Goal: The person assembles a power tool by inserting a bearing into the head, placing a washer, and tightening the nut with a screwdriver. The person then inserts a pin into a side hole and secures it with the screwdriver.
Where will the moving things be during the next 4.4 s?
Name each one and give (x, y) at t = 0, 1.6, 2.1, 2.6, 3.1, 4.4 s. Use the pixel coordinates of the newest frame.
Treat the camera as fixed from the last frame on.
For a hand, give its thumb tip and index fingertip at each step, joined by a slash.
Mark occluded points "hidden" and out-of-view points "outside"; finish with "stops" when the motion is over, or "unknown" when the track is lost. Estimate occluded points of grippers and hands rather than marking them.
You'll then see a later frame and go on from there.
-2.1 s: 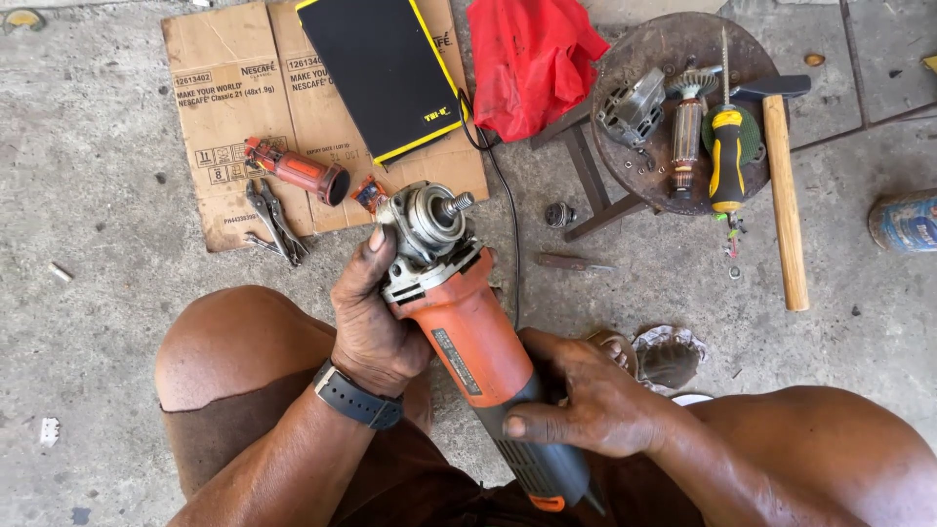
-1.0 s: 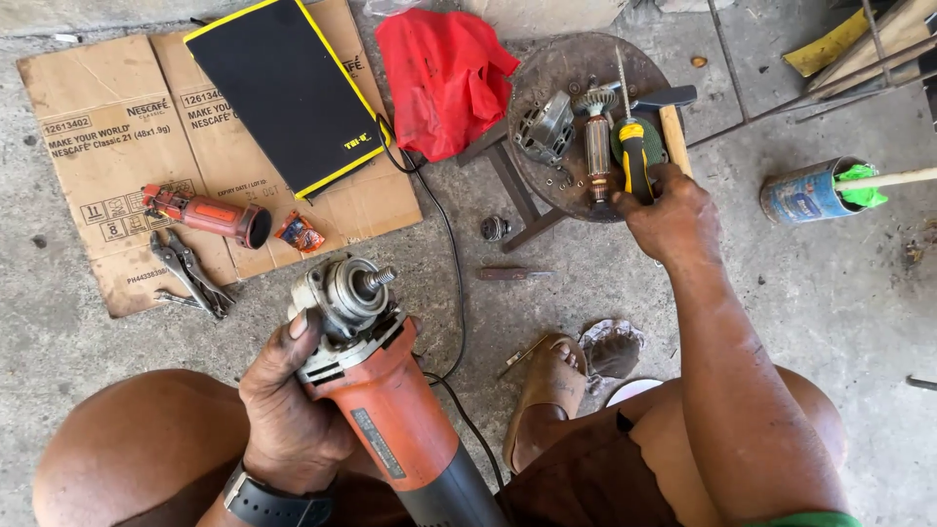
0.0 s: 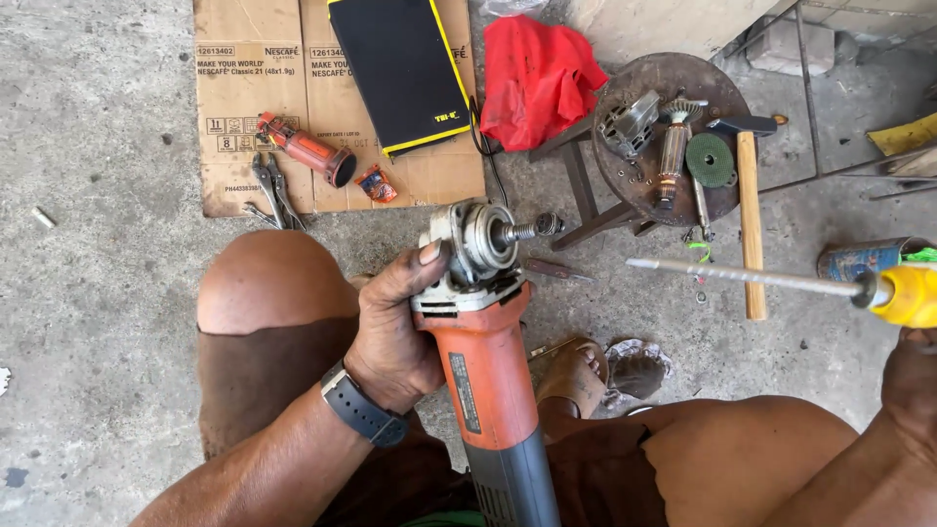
yellow and black screwdriver: (864, 290) hidden (715, 305) (721, 303) (702, 285) (705, 286)
left hand: (446, 252)/(473, 250) (426, 268)/(456, 261) (429, 266)/(472, 240) (442, 267)/(460, 264) (433, 271)/(464, 255) (432, 274)/(469, 255)

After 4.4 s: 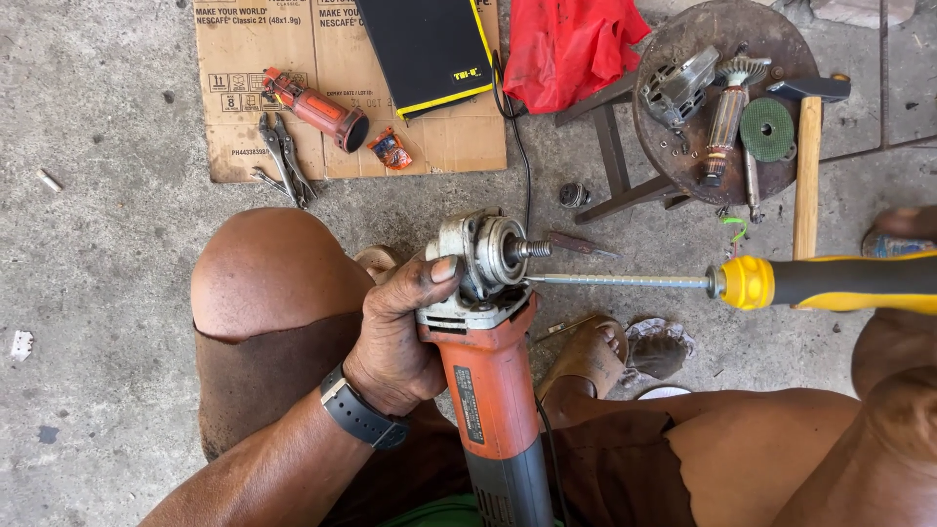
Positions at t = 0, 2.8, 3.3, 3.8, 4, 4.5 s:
orange angle grinder: (492, 381) (493, 381) (491, 375) (487, 373) (486, 375) (489, 414)
yellow and black screwdriver: (754, 283) (748, 282) (741, 273) (733, 290) (743, 316) (787, 379)
left hand: (449, 272)/(490, 247) (464, 275)/(508, 243) (463, 267)/(499, 250) (472, 255)/(499, 232) (488, 253)/(509, 234) (512, 294)/(544, 263)
right hand: outside/(889, 258) outside/(883, 217) outside/(871, 214) (833, 343)/(878, 262) (823, 362)/(864, 302) (825, 427)/(885, 377)

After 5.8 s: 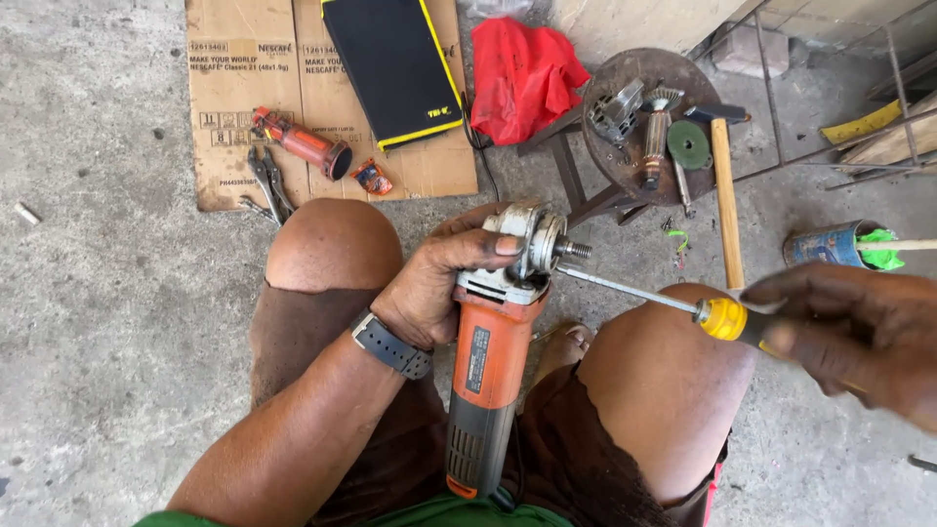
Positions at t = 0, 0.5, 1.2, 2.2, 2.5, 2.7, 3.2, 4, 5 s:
orange angle grinder: (492, 348) (493, 344) (486, 338) (481, 337) stops
yellow and black screwdriver: (728, 319) (719, 313) (720, 284) (710, 292) (718, 277) (712, 287) (712, 274) (706, 265) (701, 268)
left hand: (513, 245)/(541, 215) (510, 239)/(534, 212) (503, 234)/(523, 217) (497, 231)/(518, 221) (497, 230)/(513, 223) (495, 234)/(520, 218) (493, 231)/(511, 221) (489, 227)/(506, 220) (486, 225)/(508, 211)
right hand: (771, 328)/(752, 314) (760, 332)/(753, 307) (759, 321)/(774, 275) (758, 323)/(751, 281) (765, 303)/(766, 261) (746, 359)/(772, 258) (755, 313)/(776, 261) (746, 310)/(761, 254) (729, 326)/(761, 233)

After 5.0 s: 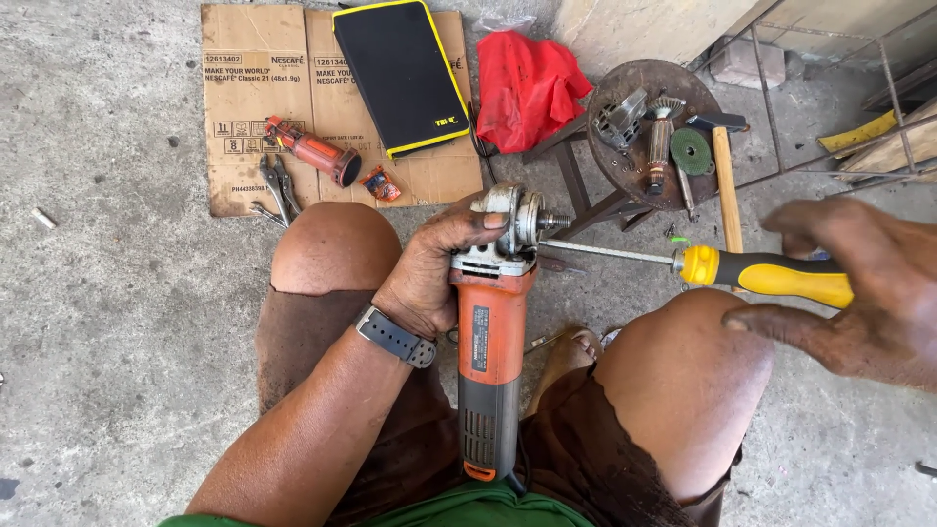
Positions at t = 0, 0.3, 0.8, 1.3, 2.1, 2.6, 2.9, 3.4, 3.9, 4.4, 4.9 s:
orange angle grinder: (492, 331) (490, 331) (488, 332) (487, 332) (487, 327) (494, 315) (500, 300) (509, 273) (504, 266) (507, 260) (508, 273)
yellow and black screwdriver: (707, 265) (706, 261) (703, 266) (704, 257) (698, 252) (721, 244) (784, 133) (693, 138) (694, 129) stops
left hand: (500, 225)/(519, 211) (496, 224)/(518, 211) (494, 226)/(517, 211) (493, 225)/(517, 210) (491, 220)/(516, 212) (482, 215)/(503, 183) (469, 207)/(482, 182) (469, 204)/(472, 181) (469, 202)/(469, 181) (464, 201)/(471, 176) (466, 213)/(473, 176)
right hand: (736, 321)/(764, 230) (743, 306)/(746, 233) (733, 322)/(752, 227) (735, 284)/(769, 245) (728, 306)/(754, 235) (767, 266)/(755, 229) (785, 153)/(796, 157) (694, 164)/(714, 152) (665, 146)/(667, 143) (628, 160)/(630, 156) (661, 120)/(664, 112)

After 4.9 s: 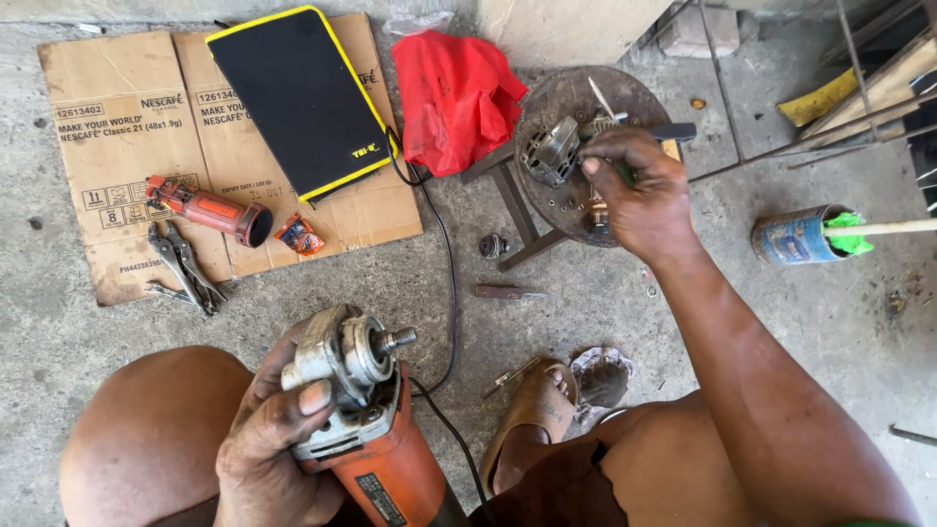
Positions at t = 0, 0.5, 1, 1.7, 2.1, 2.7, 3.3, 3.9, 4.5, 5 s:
orange angle grinder: (388, 461) outside outside outside outside outside outside outside outside outside
small metal screw: hidden (648, 448) outside outside outside outside outside outside outside outside
left hand: (314, 400)/(338, 313) outside/(432, 405) outside/(296, 474) outside/(318, 449) outside/(310, 490) outside/(293, 524) outside outside/(305, 516) outside/(306, 523) outside/(309, 507)
right hand: (585, 169)/(586, 160) (669, 468)/(664, 425) outside outside outside outside outside outside outside outside

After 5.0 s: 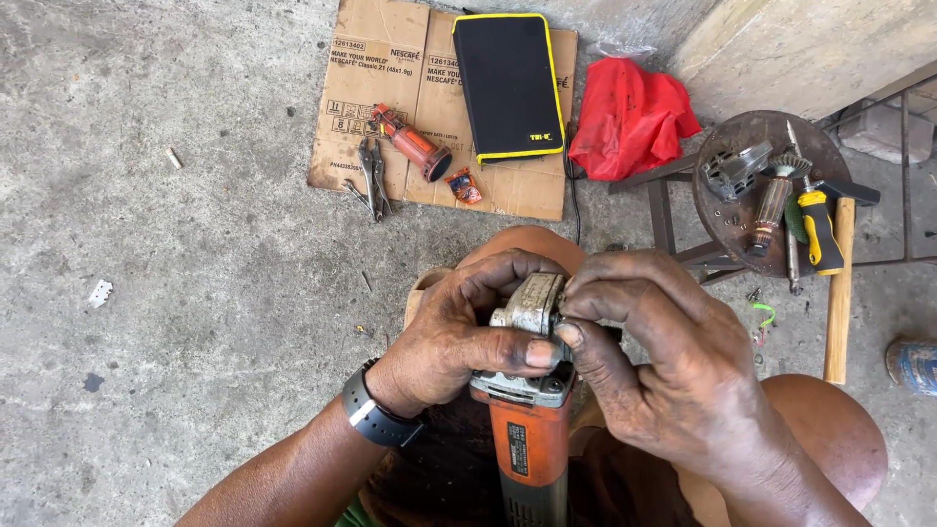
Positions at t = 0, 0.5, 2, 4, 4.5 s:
orange angle grinder: (531, 425) (530, 424) (533, 429) (524, 380) (636, 396)
left hand: (548, 357)/(565, 288) (549, 356)/(565, 291) (545, 359)/(568, 291) (535, 301)/(540, 229) (722, 308)/(643, 225)
right hand: (572, 319)/(577, 308) (569, 316)/(578, 303) (573, 329)/(580, 303) (932, 402)/outside (691, 443)/(690, 456)

